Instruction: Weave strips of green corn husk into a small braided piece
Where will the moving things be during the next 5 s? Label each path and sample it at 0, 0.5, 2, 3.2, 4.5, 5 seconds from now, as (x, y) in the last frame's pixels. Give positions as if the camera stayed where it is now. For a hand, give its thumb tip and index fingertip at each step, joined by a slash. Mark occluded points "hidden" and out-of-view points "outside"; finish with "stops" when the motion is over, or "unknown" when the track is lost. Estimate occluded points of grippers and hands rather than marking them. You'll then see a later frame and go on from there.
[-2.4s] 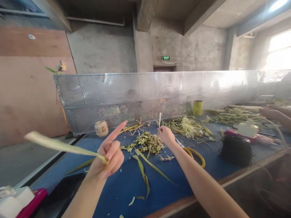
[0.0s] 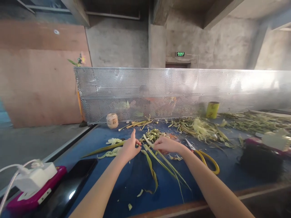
left hand: (142, 145)/(137, 129) (146, 140)/(135, 132) (148, 141)/(137, 133) (148, 140)/(133, 129) (145, 139)/(132, 125) (143, 148)/(132, 132)
right hand: (154, 149)/(161, 149) (150, 153)/(158, 158) (154, 153)/(157, 155) (153, 143)/(154, 146) (150, 145)/(152, 146) (150, 147)/(153, 148)

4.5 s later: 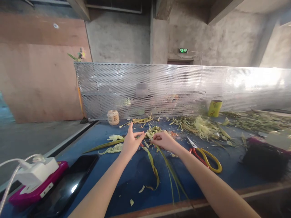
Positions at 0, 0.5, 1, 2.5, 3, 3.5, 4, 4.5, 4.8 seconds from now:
bunch of green corn husk strips: (165, 160) (165, 159) (163, 161) (159, 159) (159, 156) (163, 155) (163, 154) (164, 155) (164, 156)
left hand: (146, 136)/(133, 121) (144, 145)/(133, 128) (143, 147)/(137, 130) (144, 131)/(137, 121) (143, 129)/(131, 118) (132, 128)/(124, 119) (145, 140)/(142, 124) (140, 141)/(139, 128) (138, 141)/(138, 129)
right hand: (151, 142)/(154, 143) (152, 144)/(155, 145) (149, 149)/(151, 150) (149, 137)/(152, 139) (150, 137)/(154, 139) (153, 134)/(157, 136) stops

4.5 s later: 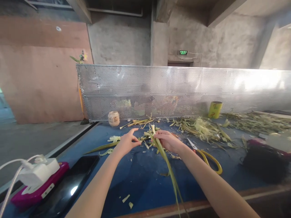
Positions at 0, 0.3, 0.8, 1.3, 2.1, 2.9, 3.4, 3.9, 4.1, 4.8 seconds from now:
left hand: (140, 143)/(139, 129) (139, 143)/(138, 130) (136, 137)/(133, 119) (137, 130)/(132, 115) (145, 134)/(139, 121) (144, 131)/(136, 120) (145, 140)/(141, 124) (145, 139)/(141, 124) (146, 139)/(142, 125) (146, 140)/(146, 129)
right hand: (154, 136)/(157, 137) (153, 137)/(156, 139) (152, 139)/(155, 140) (152, 139)/(155, 140) (154, 135)/(157, 136) (151, 137)/(156, 138) (152, 145)/(153, 146) (152, 147)/(154, 147) (151, 147)/(154, 146) (149, 144)/(144, 149)

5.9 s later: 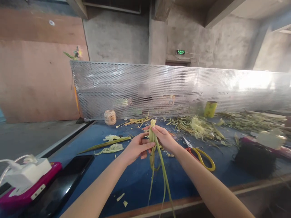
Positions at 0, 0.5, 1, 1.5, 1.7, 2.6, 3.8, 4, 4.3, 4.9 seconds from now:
bunch of green corn husk strips: (156, 148) (159, 143) (159, 136) (162, 133) (162, 132) (166, 131) (163, 143) (163, 143) (164, 143) (237, 167)
left hand: (155, 143)/(154, 134) (157, 152)/(158, 141) (151, 142)/(149, 132) (152, 143)/(151, 130) (153, 145)/(151, 130) (153, 145)/(157, 131) (159, 146)/(157, 134) (159, 146)/(158, 134) (161, 147)/(159, 135) (205, 174)/(200, 152)
right hand: (152, 127)/(145, 130) (160, 121)/(152, 122) (164, 119)/(157, 120) (168, 118)/(161, 119) (167, 118)/(161, 119) (175, 114)/(174, 117) (167, 117)/(166, 124) (167, 118)/(166, 124) (167, 118)/(168, 125) (235, 137)/(245, 158)

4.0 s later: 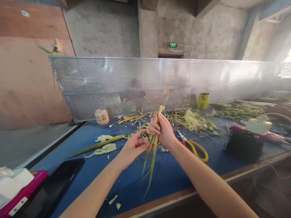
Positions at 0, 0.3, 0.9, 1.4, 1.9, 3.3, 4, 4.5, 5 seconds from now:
bunch of green corn husk strips: (155, 140) (156, 141) (228, 161) (229, 165) (237, 154) (267, 159) (244, 152) (220, 153) (277, 167)
left hand: (151, 143)/(150, 131) (153, 144)/(152, 132) (195, 172)/(192, 146) (202, 164)/(198, 147) (212, 171)/(199, 134) (230, 164)/(207, 138) (219, 182)/(210, 162) (202, 178)/(197, 165) (198, 172)/(193, 163)
right hand: (157, 114)/(157, 120) (158, 113)/(159, 121) (226, 129)/(236, 151) (223, 135)/(229, 153) (234, 120)/(243, 140) (264, 120)/(281, 146) (225, 133)/(231, 144) (213, 150)/(216, 161) (247, 134)/(261, 148)

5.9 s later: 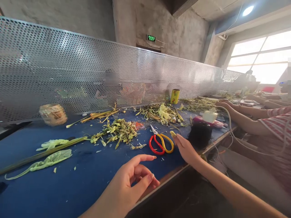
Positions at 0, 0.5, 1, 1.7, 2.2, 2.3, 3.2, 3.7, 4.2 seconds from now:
bunch of green corn husk strips: (176, 138) (188, 137) (195, 138) (183, 123) (183, 123) (181, 122) (176, 122) stops
left hand: (156, 170)/(156, 159) (152, 166)/(154, 155) (149, 164)/(149, 152) unknown
right hand: (172, 137)/(176, 144) (185, 108)/(190, 117) (189, 110)/(197, 120) (176, 105)/(181, 113) (180, 106)/(183, 114) (180, 105)/(183, 114) (176, 105)/(179, 113) stops

